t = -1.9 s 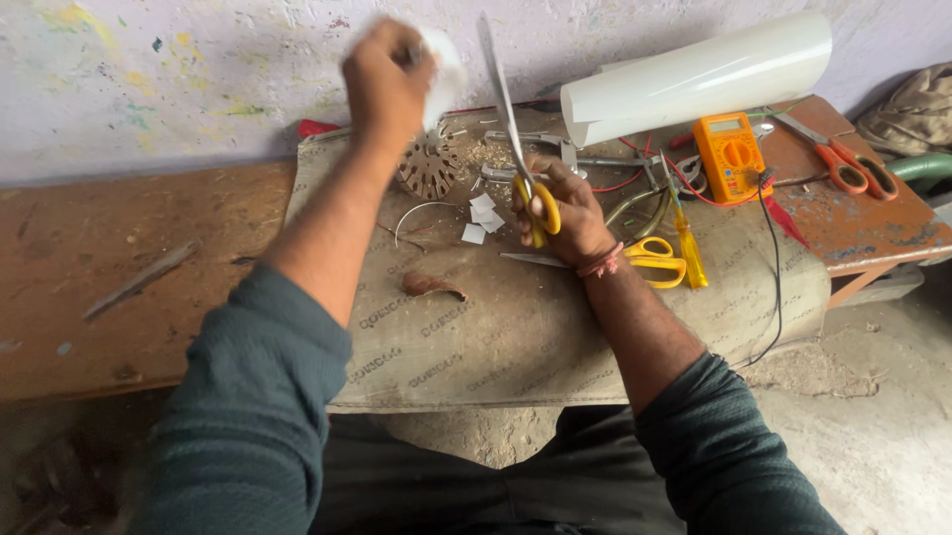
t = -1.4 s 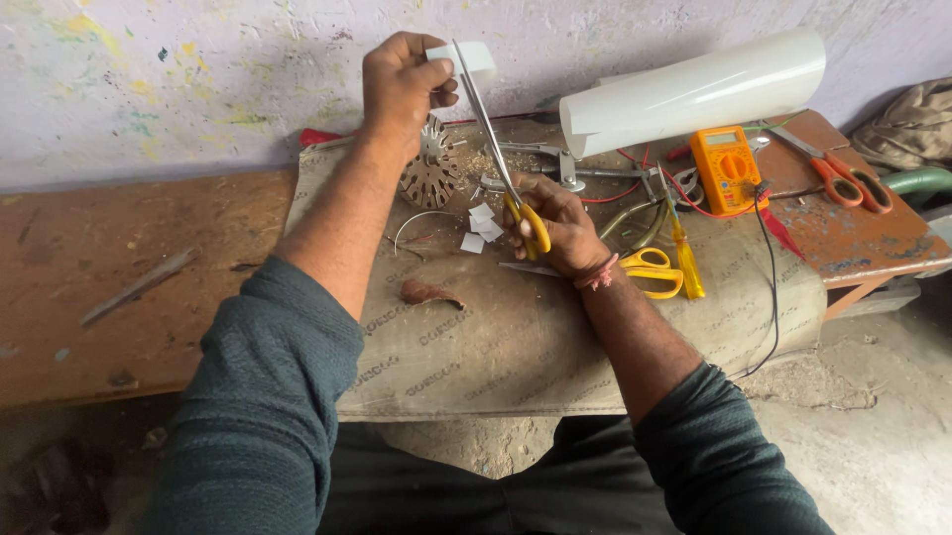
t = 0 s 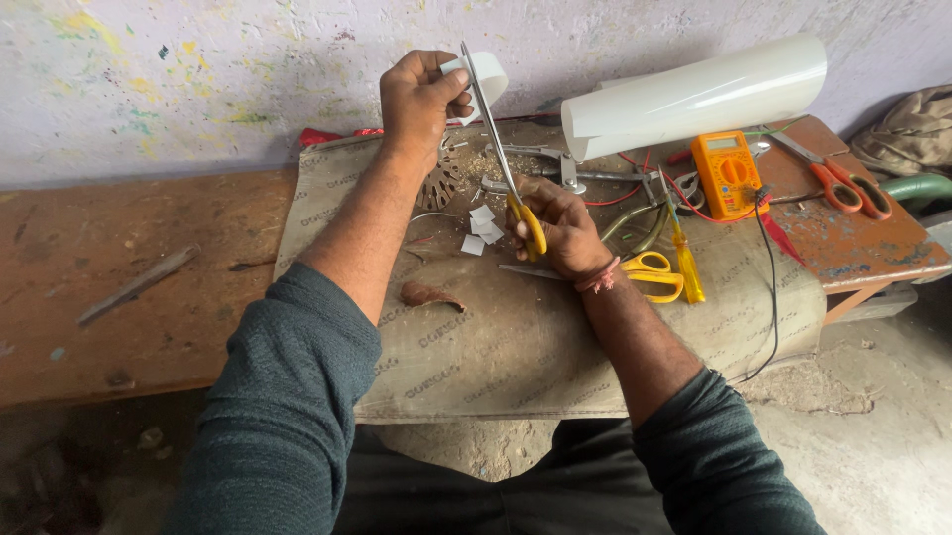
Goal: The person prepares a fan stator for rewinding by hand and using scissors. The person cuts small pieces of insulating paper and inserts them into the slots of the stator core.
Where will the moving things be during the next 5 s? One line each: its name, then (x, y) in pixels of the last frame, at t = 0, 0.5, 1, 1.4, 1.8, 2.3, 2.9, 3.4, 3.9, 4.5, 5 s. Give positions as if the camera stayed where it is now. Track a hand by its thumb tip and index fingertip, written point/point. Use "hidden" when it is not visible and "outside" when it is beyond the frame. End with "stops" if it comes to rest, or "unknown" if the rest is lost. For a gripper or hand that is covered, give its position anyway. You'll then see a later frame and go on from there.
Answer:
large yellow-handled scissors: (506, 175) (507, 178) (538, 175) (548, 181) (559, 197) stops
slim yellow-handled scissors: (614, 276) (614, 276) (614, 276) (614, 276) (614, 276) (600, 319) (605, 313) (608, 308) (590, 292) (581, 290) (599, 295)
curled white paper strip: (485, 77) (485, 65) (509, 150) stops
small white paper piece: hidden hidden (440, 200) (478, 303) (337, 205) (473, 256) (480, 256) (493, 285) stops
left hand: (460, 74)/(459, 63) (461, 74)/(459, 63) (443, 199)/(441, 193) (478, 297)/(468, 301) (341, 210)/(332, 201) (475, 265)/(471, 255) (483, 277)/(483, 263) (482, 279)/(480, 263) (482, 281)/(478, 272) (473, 286)/(474, 279) (467, 287)/(473, 289)
right hand: (518, 226)/(509, 187) (518, 227)/(509, 188) (550, 205)/(551, 180) (572, 213)/(564, 201) (535, 243)/(538, 232) (544, 232)/(541, 227) (501, 269)/(499, 255) (503, 283)/(494, 272) (501, 278)/(485, 270) (499, 282)/(488, 277) (515, 297)/(498, 281)

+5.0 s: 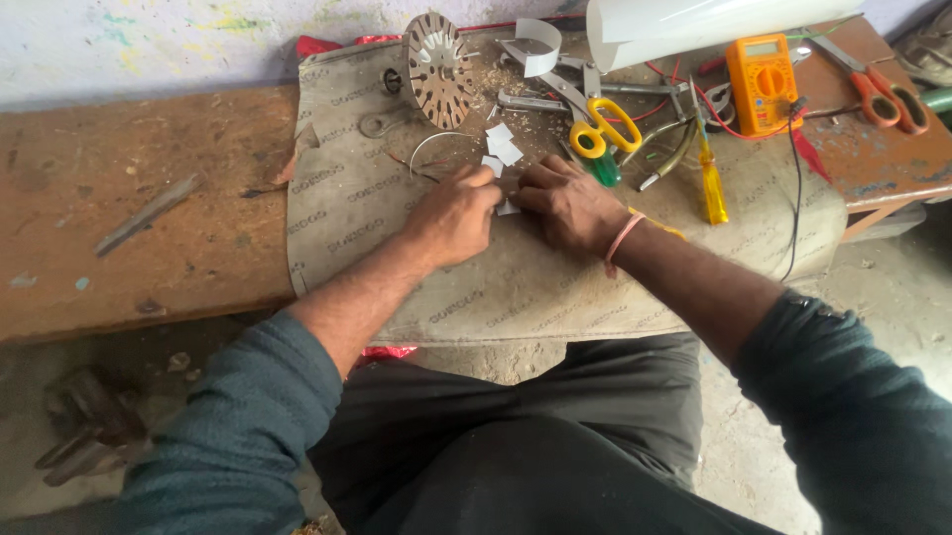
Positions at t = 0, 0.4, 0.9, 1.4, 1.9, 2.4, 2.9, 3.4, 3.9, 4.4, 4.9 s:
slim yellow-handled scissors: (632, 213) (628, 201) (624, 216) (637, 209) (618, 222) (611, 211) (609, 217) (609, 211) (600, 208) (604, 211) (608, 206)
left hand: (483, 208)/(490, 210) (501, 214)/(502, 203) (516, 209)/(498, 201) (514, 219)/(503, 208) (517, 194)/(495, 186) (513, 228)/(498, 207) (513, 228)/(499, 212) (525, 236)/(499, 201) (478, 203)/(496, 153) (475, 207)/(500, 159) (496, 194)/(498, 160)
right hand: (536, 218)/(518, 201) (598, 202)/(595, 188) (582, 198)/(582, 175) (589, 184)/(588, 174) (532, 193)/(551, 193) (522, 198)/(536, 188) (524, 197)/(535, 191) (533, 186)/(530, 181) (529, 212)/(510, 191) (539, 234)/(511, 199) (546, 233)/(518, 209)

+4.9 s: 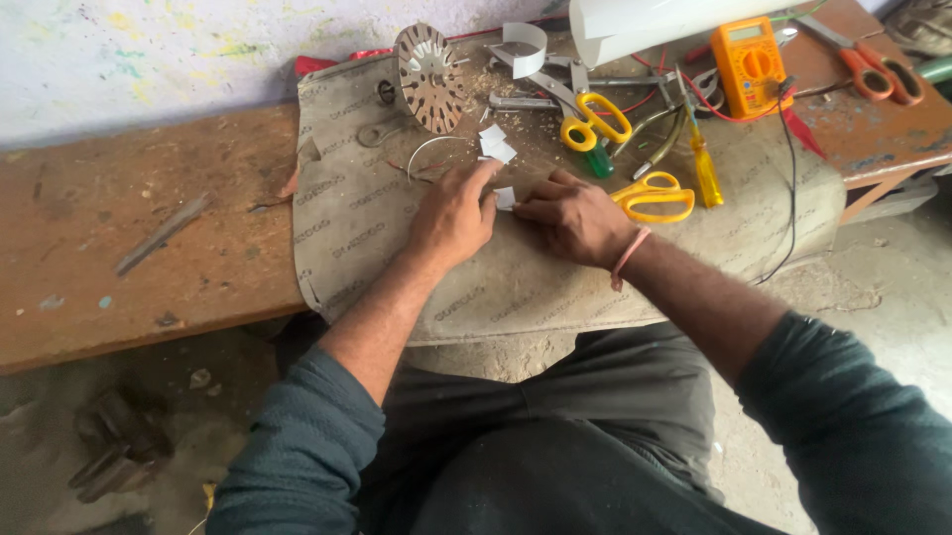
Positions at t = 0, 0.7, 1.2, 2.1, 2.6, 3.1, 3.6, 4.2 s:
large yellow-handled scissors: (576, 106) (576, 106) (576, 106) (576, 106) (576, 108) (549, 97) (505, 121) (503, 121)
small white paper piece: (503, 198) (442, 119) (398, 62) (405, 82) (389, 69) (427, 21) outside outside
left hand: (494, 197)/(495, 164) (458, 149)/(455, 151) (388, 73)/(390, 67) (402, 76)/(399, 90) (383, 64)/(385, 73) (428, 26)/(425, 5) outside outside
right hand: (545, 233)/(517, 211) (545, 220)/(532, 210) (541, 218)/(531, 204) (575, 157)/(570, 140) (578, 142)/(597, 117) (574, 158)/(565, 95) (524, 208)/(506, 132) (517, 203)/(508, 122)

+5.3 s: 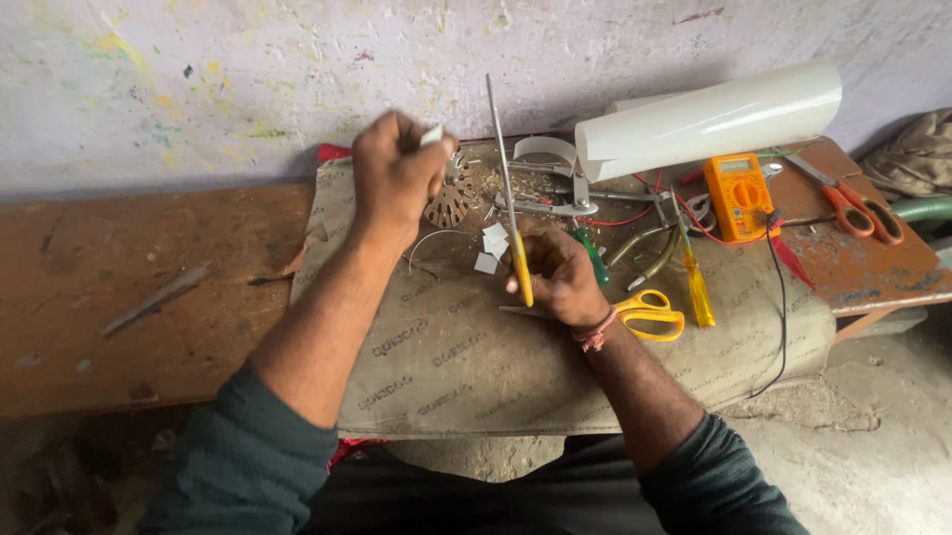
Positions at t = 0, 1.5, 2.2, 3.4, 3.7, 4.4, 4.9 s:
large yellow-handled scissors: (512, 220) (592, 205) stops
slim yellow-handled scissors: (607, 314) (621, 298) (619, 299) (617, 303) (617, 299) (626, 305) (607, 300)
small white paper piece: (431, 137) (503, 299) (503, 301) (501, 309) (503, 302) (510, 293) (510, 291)
left hand: (449, 146)/(433, 148) (494, 294)/(488, 288) (497, 298)/(487, 287) (489, 302)/(488, 304) (483, 309)/(484, 309) (516, 306)/(501, 296) (511, 318)/(501, 304)
right hand: (512, 282)/(516, 228) (550, 291)/(552, 287) (515, 299)/(502, 289) (531, 325)/(511, 309) (539, 324)/(512, 300) (558, 293)/(540, 282) (526, 290)/(534, 287)

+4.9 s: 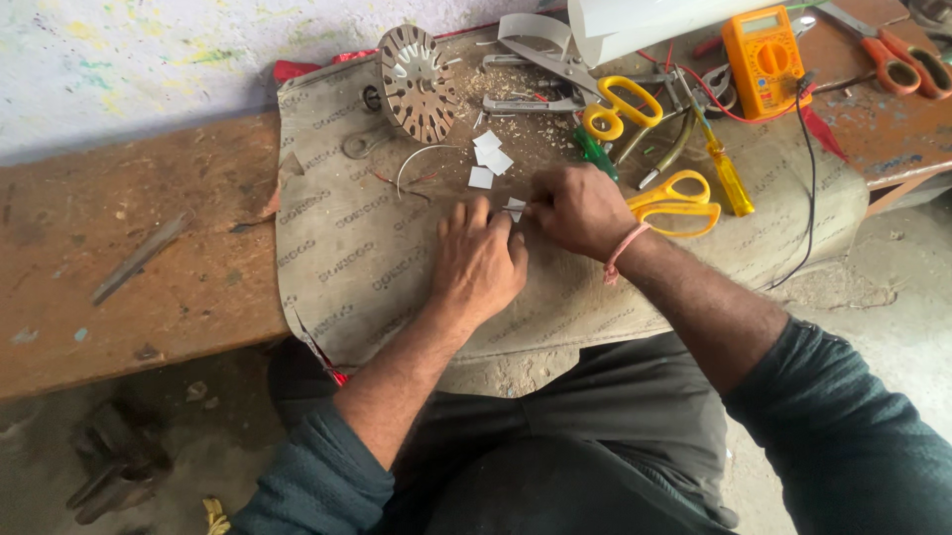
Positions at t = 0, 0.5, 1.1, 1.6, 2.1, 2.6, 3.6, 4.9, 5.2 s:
small white paper piece: (515, 210) (515, 213) (513, 207) (510, 208) (512, 207) (516, 210) (436, 17) (519, 445) (520, 448)
left hand: (519, 241)/(506, 226) (521, 245)/(504, 236) (533, 245)/(507, 208) (485, 230)/(506, 162) (483, 226)/(499, 171) (443, 194)/(421, 143) (421, 10)/(419, 11) (351, 230)/(349, 218) (371, 249)/(371, 237)
right hand: (532, 207)/(541, 202) (534, 207)/(540, 207) (533, 219)/(525, 207) (539, 224)/(521, 212) (551, 247)/(525, 220) (524, 200)/(525, 186) (448, 29)/(450, 1) (552, 462)/(537, 456) (528, 449)/(518, 443)

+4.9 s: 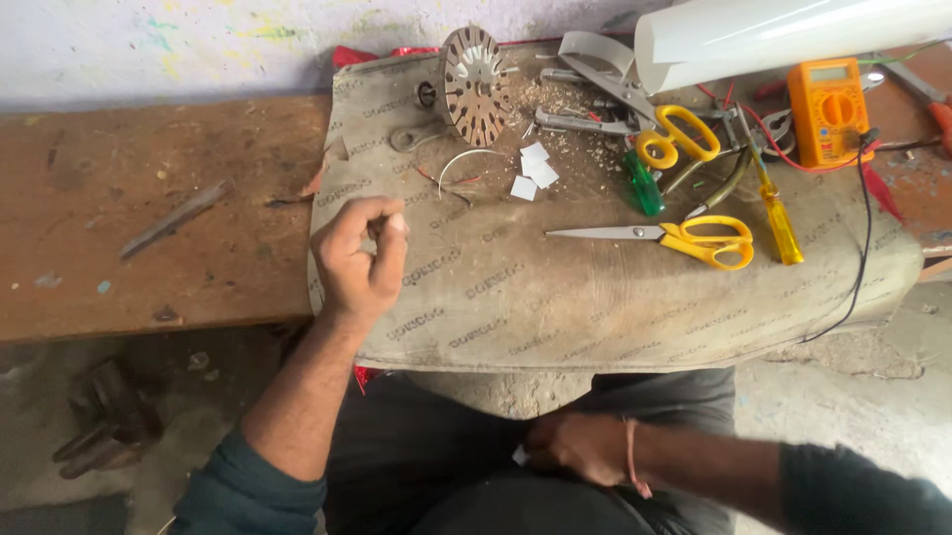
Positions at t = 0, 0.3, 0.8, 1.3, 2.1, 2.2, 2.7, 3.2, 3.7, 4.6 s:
small white paper piece: (521, 455) (517, 459) (499, 430) (495, 70) (494, 99) (493, 104) (480, 94) (477, 91) (456, 93) (450, 89)
left hand: (395, 219)/(395, 207) (411, 240)/(413, 228) (410, 243)/(408, 234) (485, 73)/(492, 61) (488, 100)/(486, 94) (484, 99)/(482, 99) (466, 93)/(463, 93) (409, 70)/(408, 80) (437, 81)/(442, 103) (439, 83)/(447, 105)
right hand: (551, 476)/(537, 468) (525, 461)/(515, 454) (507, 423)/(504, 428) (511, 90)/(504, 82) (504, 103)/(514, 101) (499, 105)/(510, 103) (480, 114)/(472, 83) (481, 102)/(484, 85) (464, 101)/(466, 91) (452, 101)/(457, 86)

